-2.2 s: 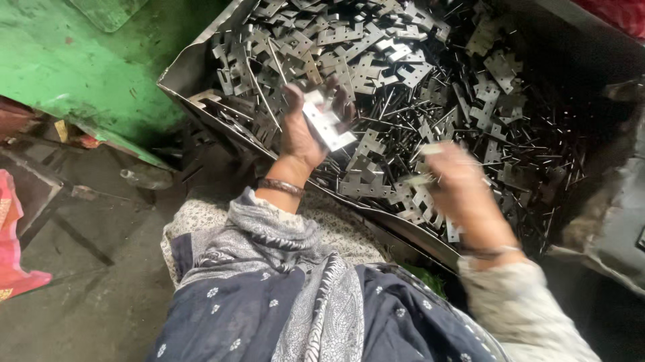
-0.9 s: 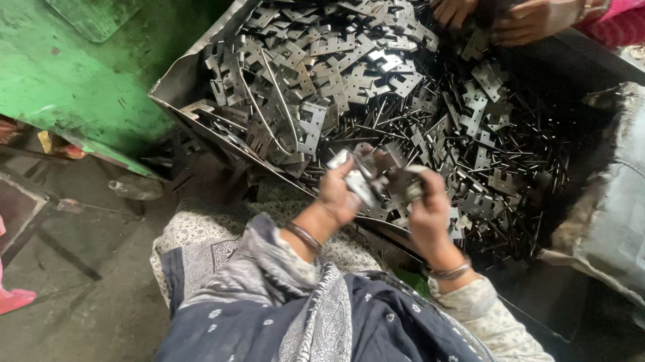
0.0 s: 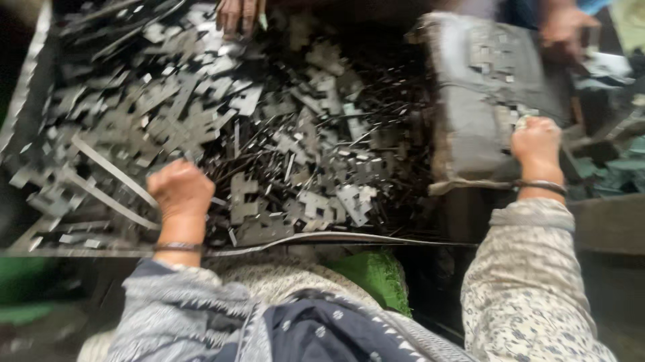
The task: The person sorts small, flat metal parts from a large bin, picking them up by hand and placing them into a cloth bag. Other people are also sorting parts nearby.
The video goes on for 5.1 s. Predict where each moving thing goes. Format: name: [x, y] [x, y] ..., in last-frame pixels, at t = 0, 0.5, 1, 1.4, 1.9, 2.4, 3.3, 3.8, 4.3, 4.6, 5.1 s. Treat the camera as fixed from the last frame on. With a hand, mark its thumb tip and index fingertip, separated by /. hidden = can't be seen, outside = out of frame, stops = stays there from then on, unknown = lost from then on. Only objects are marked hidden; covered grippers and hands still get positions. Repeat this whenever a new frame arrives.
notched metal hinge leaf: hidden [170, 175] [248, 176] [231, 161] [240, 204] [371, 128] hidden hidden hidden hidden hidden
notched metal hinge leaf: hidden hidden [336, 164] [365, 168] [244, 199] [378, 129] hidden hidden hidden hidden hidden
notched metal hinge leaf: hidden hidden hidden hidden hidden hidden [135, 189] [216, 203] [208, 219] [267, 209] [501, 104]
notched metal hinge leaf: hidden hidden hidden hidden hidden hidden hidden [299, 174] [287, 180] [270, 203] [507, 105]
left hand: [196, 170]/[195, 173] [204, 168]/[206, 163] [235, 174]/[238, 166] [230, 171]/[231, 167] [234, 190]/[255, 182] [234, 171]/[208, 154] [145, 150]/[158, 129] [226, 191]/[227, 195] [230, 187]/[236, 176] [300, 203]/[283, 191] [223, 199]/[212, 197]
right hand: [522, 120]/[526, 128] [343, 181]/[318, 164] [353, 164]/[333, 154] [364, 142]/[357, 135] [269, 224]/[245, 207] [395, 152]/[391, 135] [272, 214]/[254, 177] [329, 154]/[326, 134] [315, 191]/[307, 169] [306, 204]/[296, 182] [489, 122]/[492, 104]

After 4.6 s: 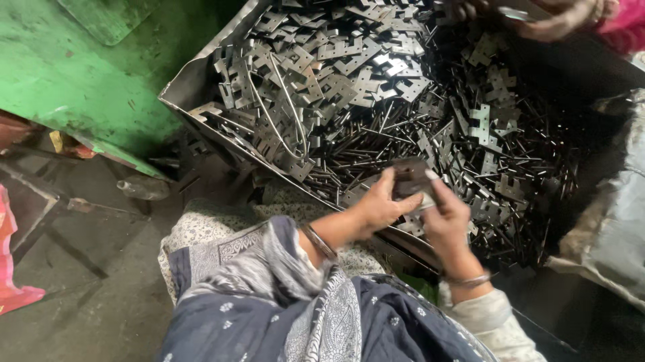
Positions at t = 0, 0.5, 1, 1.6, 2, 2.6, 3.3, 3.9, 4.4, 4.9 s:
notched metal hinge leaf: [406, 181] outside outside hidden hidden hidden hidden hidden hidden hidden
notched metal hinge leaf: [413, 178] outside outside hidden hidden hidden hidden hidden hidden hidden
notched metal hinge leaf: hidden [351, 145] [355, 135] [357, 164] [359, 168] [445, 176] outside outside hidden hidden
notched metal hinge leaf: hidden hidden hidden [436, 191] [465, 167] [459, 176] outside outside hidden hidden
notched metal hinge leaf: hidden hidden hidden hidden hidden hidden hidden hidden [350, 121] [392, 173]
left hand: [422, 193]/[405, 175] [353, 154]/[345, 147] [364, 145]/[357, 144] [350, 164]/[355, 160] [365, 151]/[380, 149] [353, 133]/[345, 122] [346, 129]/[330, 113] [347, 137]/[346, 137] [342, 99]/[349, 100] [381, 174]/[381, 167]
right hand: [423, 197]/[425, 172] outside [463, 208]/[460, 181] [453, 195]/[453, 183] [462, 166]/[470, 145] [458, 191]/[455, 164] outside [536, 197]/[548, 171] [449, 185]/[435, 163] [457, 177]/[439, 158]

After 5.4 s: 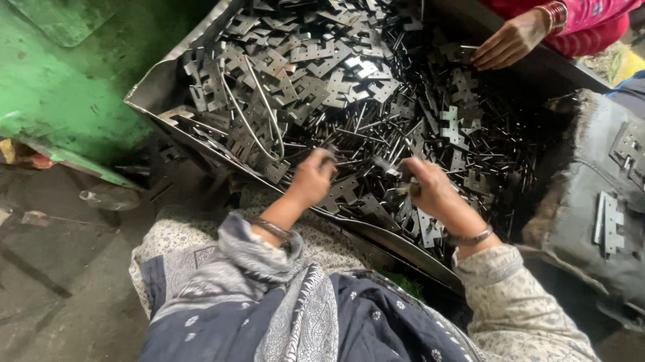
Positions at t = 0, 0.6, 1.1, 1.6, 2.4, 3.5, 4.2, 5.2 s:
bent U-shaped metal wire: [252, 109] [252, 109] [252, 109] [252, 109] [150, 75] [90, 87] [199, 86] [199, 86]
notched metal hinge leaf: [326, 157] [310, 180] [339, 179] [405, 179] [413, 174] [414, 172] outside hidden
notched metal hinge leaf: [393, 171] [393, 170] [347, 177] [416, 177] [422, 171] [423, 169] outside hidden
notched metal hinge leaf: hidden hidden hidden hidden hidden hidden [299, 131] [351, 136]
left hand: [333, 161]/[335, 160] [326, 174]/[334, 159] [345, 171]/[356, 166] [292, 141]/[290, 114] [108, 64]/[111, 53] [226, 93]/[194, 65] [280, 129]/[278, 119] [332, 136]/[331, 130]
right hand: [411, 179]/[402, 164] [396, 164]/[398, 147] [354, 199]/[345, 174] [426, 188]/[419, 170] [433, 179]/[426, 162] [438, 178]/[430, 162] outside [382, 174]/[389, 150]

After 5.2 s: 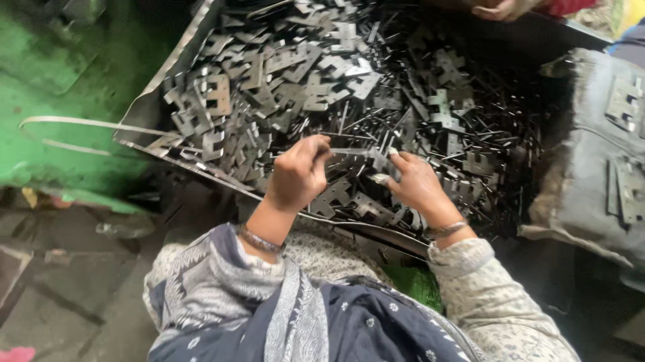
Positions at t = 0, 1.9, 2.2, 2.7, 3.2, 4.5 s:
notched metal hinge leaf: [341, 152] [381, 152] outside [634, 175] hidden hidden
notched metal hinge leaf: [383, 161] [396, 151] outside [644, 176] hidden hidden
notched metal hinge leaf: hidden hidden [344, 157] [324, 126] [332, 161] [513, 128]
notched metal hinge leaf: hidden hidden hidden hidden [432, 195] [525, 130]
left hand: [324, 152]/[323, 147] [370, 179]/[368, 153] [331, 171]/[328, 158] [334, 147]/[328, 127] [323, 165]/[321, 160] [277, 130]/[261, 125]
right hand: [385, 180]/[389, 155] [405, 173]/[403, 147] [630, 156]/[637, 139] [428, 196]/[422, 167] [441, 198]/[432, 184] [525, 156]/[532, 134]

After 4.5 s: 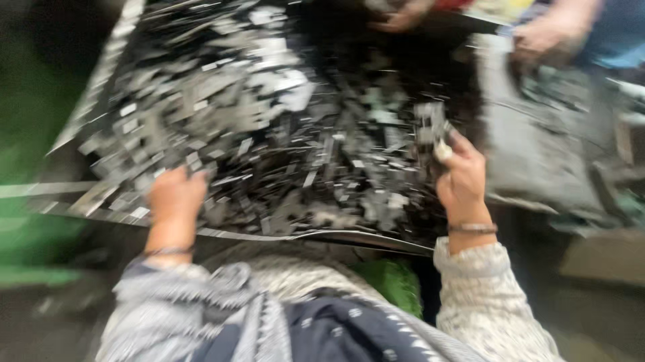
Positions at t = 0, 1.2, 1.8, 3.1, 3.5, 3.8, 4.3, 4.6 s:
notched metal hinge leaf: hidden [253, 183] [267, 170] [514, 128] hidden hidden hidden hidden
notched metal hinge leaf: hidden [348, 205] [335, 174] [521, 129] hidden hidden hidden hidden
notched metal hinge leaf: hidden hidden hidden hidden [239, 181] [192, 161] [292, 197] [286, 183]
notched metal hinge leaf: hidden hidden hidden hidden [285, 217] [283, 226] [375, 185] [363, 181]
left hand: [206, 168]/[187, 166] [245, 185]/[245, 181] [270, 174]/[263, 175] [239, 221]/[214, 205] [237, 186]/[239, 185] [194, 175]/[172, 148] [283, 192]/[282, 192] [277, 188]/[279, 186]
right hand: [442, 149]/[443, 128] [353, 206]/[354, 200] [347, 173]/[340, 169] [513, 148]/[522, 124] [311, 212]/[299, 196] [307, 223]/[295, 218] [385, 197]/[376, 175] [364, 191]/[357, 171]

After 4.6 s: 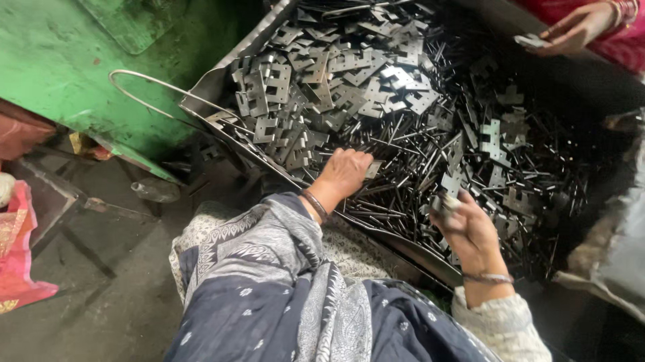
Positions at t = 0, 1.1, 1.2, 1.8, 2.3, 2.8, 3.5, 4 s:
notched metal hinge leaf: [371, 168] [359, 202] [362, 205] [453, 171] outside outside hidden hidden
notched metal hinge leaf: [450, 193] [365, 203] [369, 204] [458, 172] outside outside hidden hidden
notched metal hinge leaf: hidden hidden hidden hidden hidden [320, 146] [309, 164] [302, 165]
notched metal hinge leaf: hidden hidden hidden hidden hidden hidden [491, 131] [364, 178]
left hand: [360, 170]/[362, 169] [370, 181]/[384, 184] [371, 183]/[389, 188] [322, 175]/[305, 170] [326, 167]/[316, 160] [317, 118]/[336, 120] [312, 147]/[320, 135] [307, 152]/[309, 143]
right hand: [447, 203]/[445, 182] [432, 212]/[405, 194] [434, 209]/[409, 205] [465, 190]/[465, 168] [604, 213]/[622, 198] [442, 203]/[446, 184] [492, 143]/[498, 126] [385, 181]/[373, 172]

